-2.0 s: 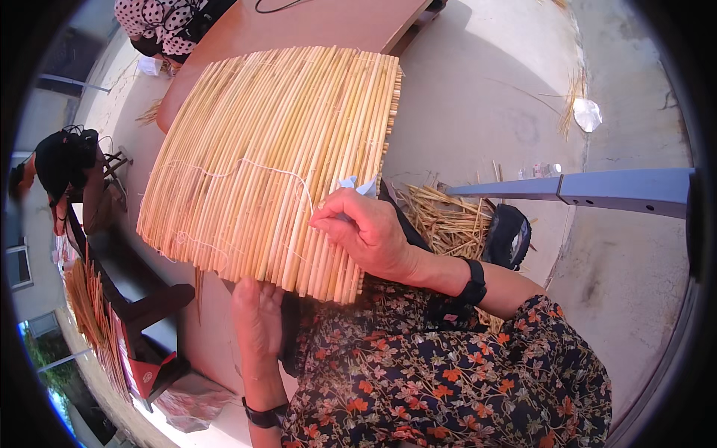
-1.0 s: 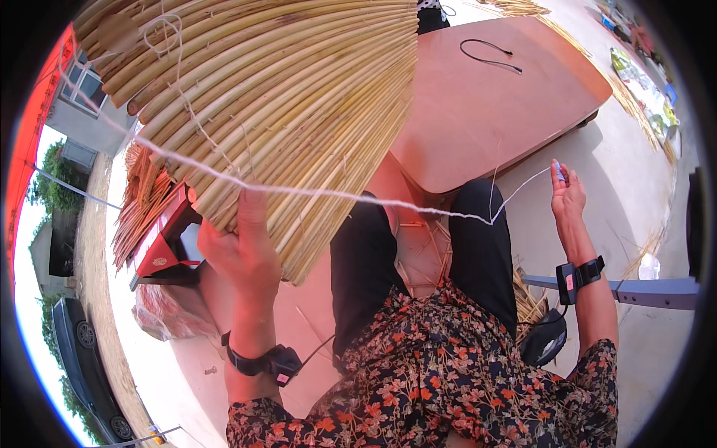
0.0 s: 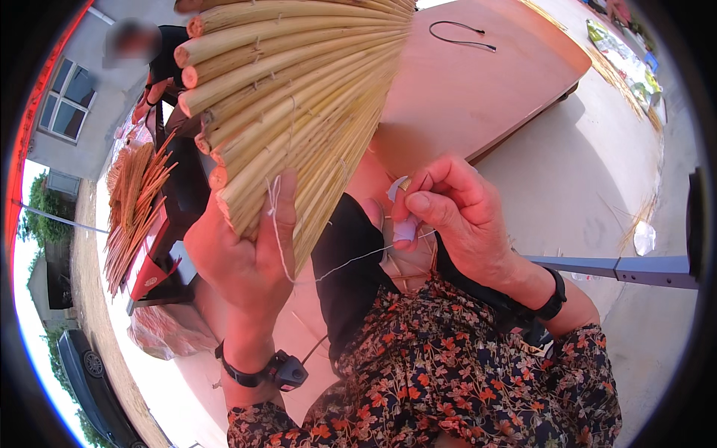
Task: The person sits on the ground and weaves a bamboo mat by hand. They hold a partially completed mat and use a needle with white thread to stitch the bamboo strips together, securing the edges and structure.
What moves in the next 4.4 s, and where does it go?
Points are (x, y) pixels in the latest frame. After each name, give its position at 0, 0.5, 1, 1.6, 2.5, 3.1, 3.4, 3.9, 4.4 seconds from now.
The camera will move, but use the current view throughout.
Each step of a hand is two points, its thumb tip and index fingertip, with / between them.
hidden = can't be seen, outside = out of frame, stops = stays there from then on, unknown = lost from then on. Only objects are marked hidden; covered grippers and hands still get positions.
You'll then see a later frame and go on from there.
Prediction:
bamboo strip mat: (300, 101) (449, 59) (568, 91) (581, 96) (586, 93) (583, 94) (580, 91) (580, 103) (531, 227)
white thread: (347, 263) (414, 253) (475, 128) (491, 130) (491, 125) (490, 107) (494, 106) hidden hidden
sewing needle: hidden (456, 214) (491, 138) (506, 113) (496, 85) (500, 84) (502, 82) hidden hidden
left hand: (277, 179)/(263, 161) (376, 118)/(370, 94) (465, 88)/(470, 54) (480, 65)/(469, 51) (494, 65)/(466, 49) (484, 61)/(460, 51) (481, 60)/(455, 48) (477, 95)/(464, 73) (475, 289)/(460, 261)
right hand: (413, 195)/(412, 196) (472, 228)/(462, 221) (513, 159)/(500, 147) (530, 148)/(514, 128) (522, 127)/(511, 115) (523, 127)/(504, 101) (524, 127)/(509, 103) (521, 142)/(509, 123) (471, 316)/(473, 276)

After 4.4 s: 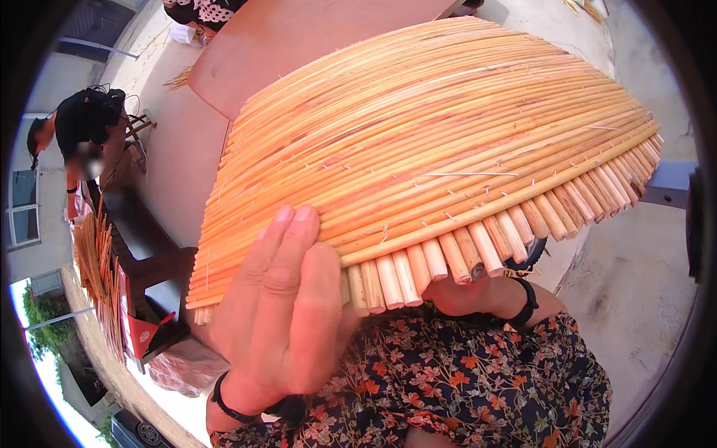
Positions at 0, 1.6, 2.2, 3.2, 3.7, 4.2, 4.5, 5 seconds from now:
bamboo strip mat: (414, 157) (381, 172) (383, 170) (391, 167) (364, 144) (326, 158) (314, 158) (312, 147)
left hand: (343, 276)/(312, 243) (325, 294)/(312, 253) (327, 284)/(316, 253) (324, 265)/(320, 261) (301, 236)/(299, 233) (329, 252)/(318, 237) (329, 243)/(322, 229) (338, 225)/(330, 220)
right hand: (392, 281)/(378, 234) (402, 321)/(377, 282) (416, 292)/(390, 263) (388, 307)/(369, 287) (371, 271)/(353, 233) (395, 187)/(375, 188) (422, 243)/(412, 222) (353, 193)/(344, 192)

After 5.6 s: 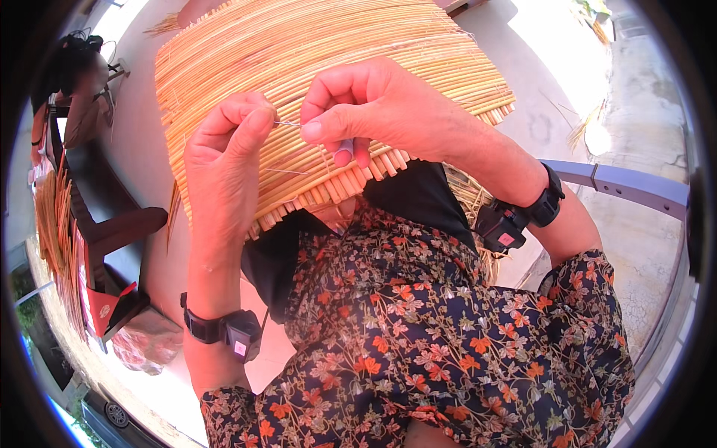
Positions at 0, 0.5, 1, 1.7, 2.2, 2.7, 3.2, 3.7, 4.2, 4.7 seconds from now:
bamboo strip mat: (325, 73) (296, 92) (345, 81) (333, 74) (337, 68) (338, 72) (341, 67) (338, 67) (337, 74) (301, 86)
white thread: (294, 123) (277, 103) (250, 40) (265, 88) (263, 94) (306, 104) (326, 94) (322, 100) (280, 106) (282, 110)
left hand: (263, 115)/(262, 118) (328, 157)/(315, 140) (259, 67)/(264, 80) (298, 161)/(297, 148) (307, 144)/(306, 142) (280, 103)/(282, 107) (313, 99)/(311, 105) (309, 87)/(309, 95) (194, 88)/(191, 77) (275, 198)/(274, 170)
right hand: (307, 129)/(311, 134) outside outside (333, 87)/(334, 88) (335, 101)/(331, 97) (355, 160)/(345, 155) (361, 179)/(356, 174) (355, 186)/(345, 179) (357, 177)/(340, 171) (361, 159)/(352, 147)

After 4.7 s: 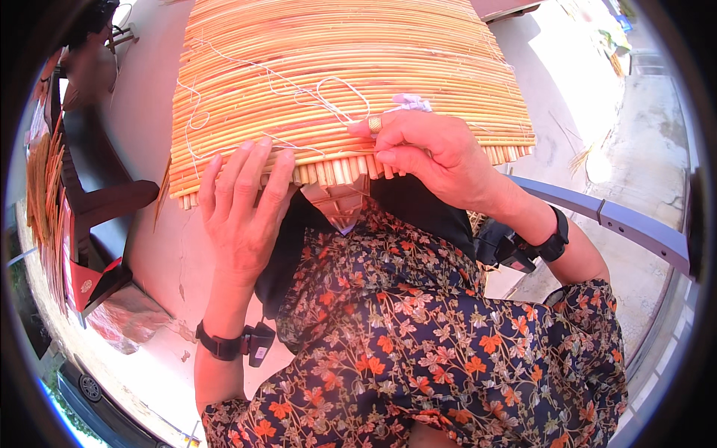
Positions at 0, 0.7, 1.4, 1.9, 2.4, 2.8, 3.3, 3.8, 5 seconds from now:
bamboo strip mat: (342, 73) hidden hidden hidden hidden hidden hidden hidden (315, 74)
white thread: (308, 95) outside hidden hidden hidden hidden hidden outside (287, 100)

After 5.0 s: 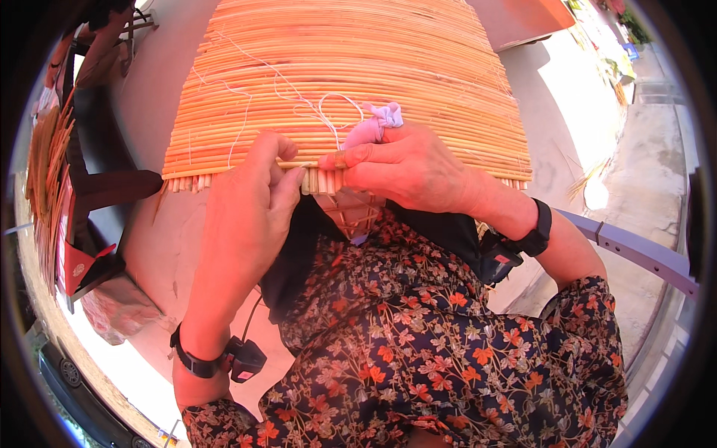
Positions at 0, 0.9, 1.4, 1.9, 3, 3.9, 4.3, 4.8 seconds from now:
bamboo strip mat: (347, 78) (348, 71) (353, 73) (347, 70) (339, 109) (342, 107) (340, 108) (333, 97)
white thread: (308, 103) (301, 99) (303, 98) (298, 94) (308, 123) (310, 128) (287, 145) (274, 132)
left hand: (295, 184)/(289, 173) (297, 143)/(294, 146) (305, 135)/(302, 135) (272, 197)/(286, 208) (293, 188)/(314, 201) (297, 193)/(314, 199) (303, 196)/(322, 201) (294, 218)/(281, 201)
right hand: (365, 184)/(362, 179) (358, 193)/(344, 184) (357, 192)/(357, 185) (367, 157)/(364, 153) (369, 184)/(353, 182) (377, 206)/(364, 192) (360, 220)/(347, 205) (353, 181)/(353, 171)

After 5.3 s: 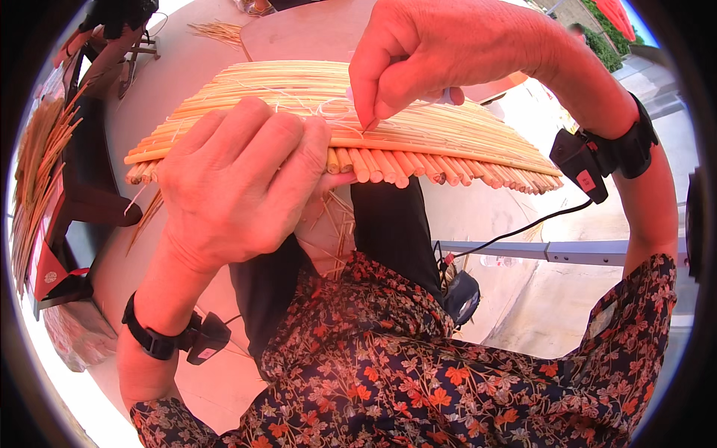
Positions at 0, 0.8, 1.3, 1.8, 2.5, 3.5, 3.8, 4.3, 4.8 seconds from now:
bamboo strip mat: (342, 121) outside outside outside (413, 38) (416, 137) (417, 121) (412, 126) (405, 131)
white thread: (314, 109) hidden hidden hidden hidden (300, 162) (307, 148) (282, 175) (281, 176)
left hand: (306, 169)/(315, 118) outside unknown
right hand: (378, 100)/(375, 115) outside outside outside (259, 276)/(325, 229) (347, 245)/(344, 227) (373, 214)/(367, 209) (359, 224)/(361, 222) (439, 171)/(428, 165)

